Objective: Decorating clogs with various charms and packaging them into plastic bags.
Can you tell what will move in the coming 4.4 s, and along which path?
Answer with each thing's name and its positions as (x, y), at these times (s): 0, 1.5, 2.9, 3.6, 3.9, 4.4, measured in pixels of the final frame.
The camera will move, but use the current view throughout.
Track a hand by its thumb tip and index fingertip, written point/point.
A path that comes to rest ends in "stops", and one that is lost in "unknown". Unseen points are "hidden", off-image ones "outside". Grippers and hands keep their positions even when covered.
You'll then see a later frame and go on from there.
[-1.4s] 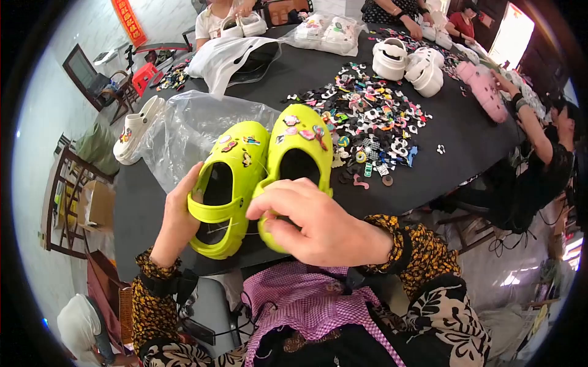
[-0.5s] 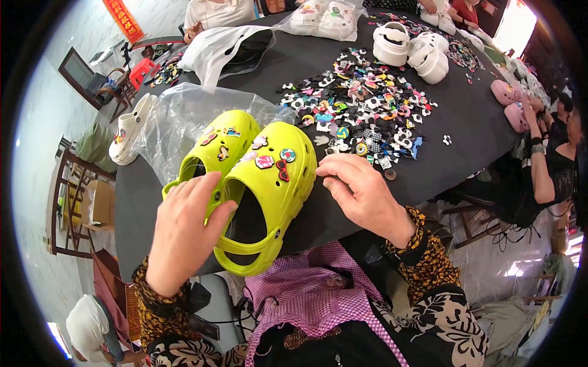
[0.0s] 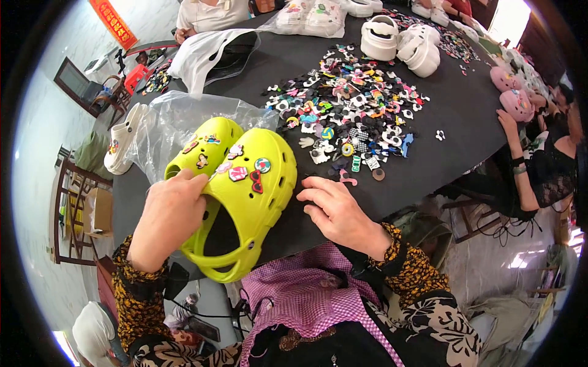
lime green clog: (243, 200) (219, 204) (226, 209) stops
red and pink charm with black backing: (238, 173) (238, 173) (238, 173) (232, 224) (229, 225) hidden
left hand: (195, 198)/(198, 187) (208, 202)/(216, 183) (224, 227)/(227, 197) (226, 228)/(233, 194) (228, 229)/(237, 201) (228, 223)/(234, 199)
right hand: (308, 210)/(304, 198) (313, 213)/(309, 204) (313, 208)/(308, 201) (246, 229)/(247, 204) (245, 225)/(242, 213) (244, 223)/(229, 211)

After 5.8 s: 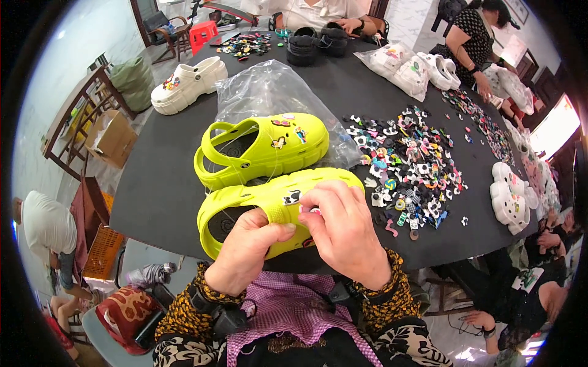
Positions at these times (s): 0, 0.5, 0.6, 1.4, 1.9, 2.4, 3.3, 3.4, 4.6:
round light pink charm: (305, 209) (312, 219) (309, 220) (340, 194) (353, 181) stops
oblong dark pink charm with black backing: (280, 122) (280, 122) (280, 122) (280, 122) (280, 122) (280, 122) (289, 139) (288, 139) (269, 141)
left hand: (290, 229)/(299, 205) (289, 235)/(302, 209) (290, 234)/(301, 208) (292, 195)/(301, 185) (278, 198)/(287, 203) (266, 122)/(268, 132) (276, 148)/(285, 136) (276, 148)/(286, 135) (255, 140)/(266, 128)
right hand: (307, 216)/(308, 201) (308, 224)/(308, 211) (306, 224)/(307, 213) (371, 190)/(373, 185) (376, 176)/(376, 169) (316, 128)/(309, 122) (298, 138)/(293, 130) (299, 138)/(294, 129) (277, 146)/(270, 131)

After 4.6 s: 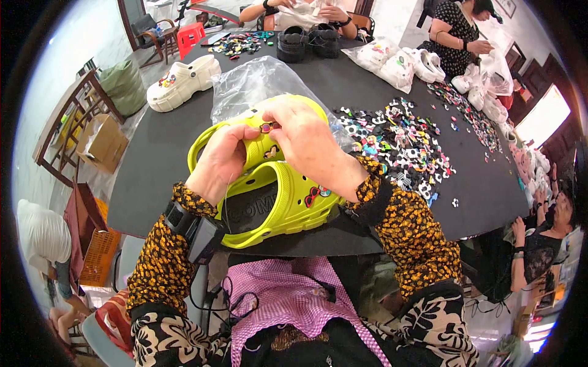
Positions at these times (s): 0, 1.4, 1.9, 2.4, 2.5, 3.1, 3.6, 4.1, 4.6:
oblong dark pink charm with black backing: (269, 128) (313, 120) (303, 118) (298, 119) (297, 119) (292, 119) (290, 118) hidden hidden
left hand: (253, 129)/(264, 119) (264, 139)/(275, 120) (273, 138)/(281, 128) (267, 146)/(278, 121) (266, 147)/(277, 118) (268, 148)/(280, 119) (268, 148)/(279, 120) (266, 147)/(276, 122) (270, 136)/(283, 117)
right hand: (276, 133)/(270, 118) (319, 122)/(314, 115) (310, 120)/(299, 113) (288, 118)/(288, 112) (287, 118)/(285, 112) (289, 124)/(288, 116) stops

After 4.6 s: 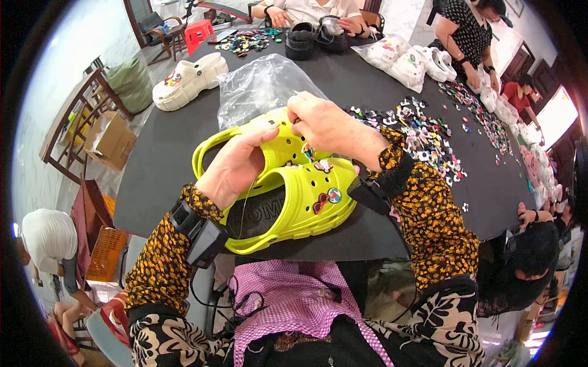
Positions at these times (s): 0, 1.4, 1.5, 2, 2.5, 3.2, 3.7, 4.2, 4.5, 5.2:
oblong dark pink charm with black backing: hidden (295, 125) (295, 125) (307, 110) (320, 109) (302, 121) (289, 130) (296, 126) (315, 123) (354, 159)
left hand: (275, 139)/(288, 118) (269, 148)/(282, 121) (269, 148)/(282, 122) (266, 121)/(278, 115) (263, 106)/(277, 116) (268, 134)/(275, 133) (271, 139)/(280, 133) (272, 141)/(282, 136) (271, 137)/(278, 134) (261, 134)/(270, 132)
right hand: (295, 126)/(294, 118) (294, 131)/(293, 120) (293, 130)/(294, 121) (304, 118)/(302, 109) (318, 115)/(313, 106) (315, 117)/(307, 109) (293, 130)/(286, 122) (303, 125)/(297, 119) (329, 122)/(322, 118) (364, 160)/(359, 156)

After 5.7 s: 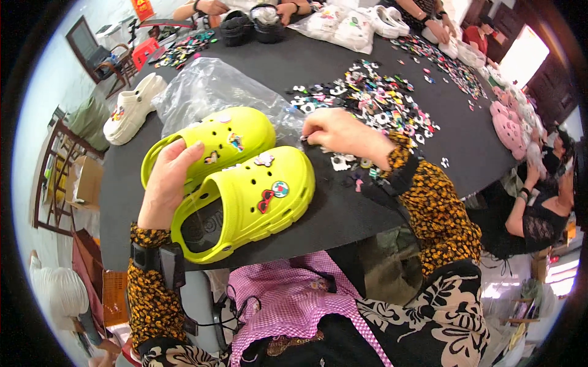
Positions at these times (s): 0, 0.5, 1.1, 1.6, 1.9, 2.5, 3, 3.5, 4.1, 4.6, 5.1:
red and pink charm with black backing: hidden hidden hidden hidden hidden hidden hidden hidden hidden (339, 136) (317, 155)
round light pink charm: (304, 139) (267, 137) (210, 136) (209, 140) (210, 141) (213, 133) (216, 116) stops
left hand: (199, 145)/(210, 137) (210, 146)/(222, 138) (214, 147)/(226, 140) (213, 149)/(225, 142) (215, 152)/(225, 146) (212, 146)/(222, 141) (191, 196)/(195, 187) (241, 215)/(242, 206) (241, 215)/(240, 207) (241, 216)/(241, 207) (246, 213)/(247, 203)
right hand: (310, 139)/(306, 134) (234, 127)/(233, 120) (232, 126)/(231, 124) (248, 142)/(227, 136) (247, 151)/(228, 137) (248, 138)/(225, 134) (335, 129)/(322, 122) (341, 146)/(337, 141) (344, 143)/(338, 139) (343, 133)/(327, 130) (323, 155)/(314, 147)

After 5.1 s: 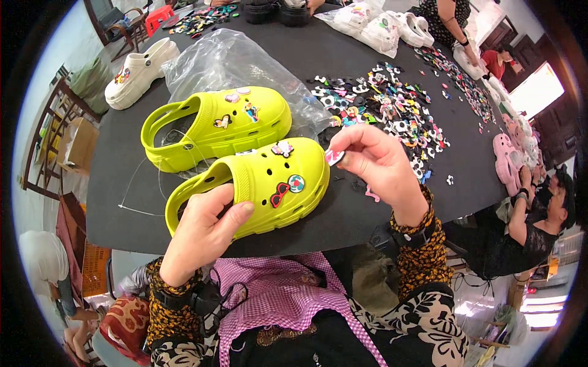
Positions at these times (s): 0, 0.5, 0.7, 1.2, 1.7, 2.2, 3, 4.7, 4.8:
red and pink charm with black backing: (334, 157) (264, 191) (266, 198) (269, 201) (271, 194) (270, 194) (266, 192) (270, 189) (270, 189)
left hand: (250, 206)/(251, 195) (252, 203)/(255, 195) (250, 205)/(254, 197) (253, 202)/(258, 194) (253, 200)/(260, 192) (254, 197)/(262, 185) (254, 199)/(259, 184) (151, 190)/(150, 177) (144, 197)/(143, 184)
right hand: (340, 158)/(332, 148) (280, 200)/(274, 190) (279, 207)/(272, 199) (281, 215)/(273, 205) (285, 199)/(282, 195) (287, 200)/(281, 195) (283, 233)/(275, 199) (331, 182)/(320, 171) (309, 174)/(294, 157)

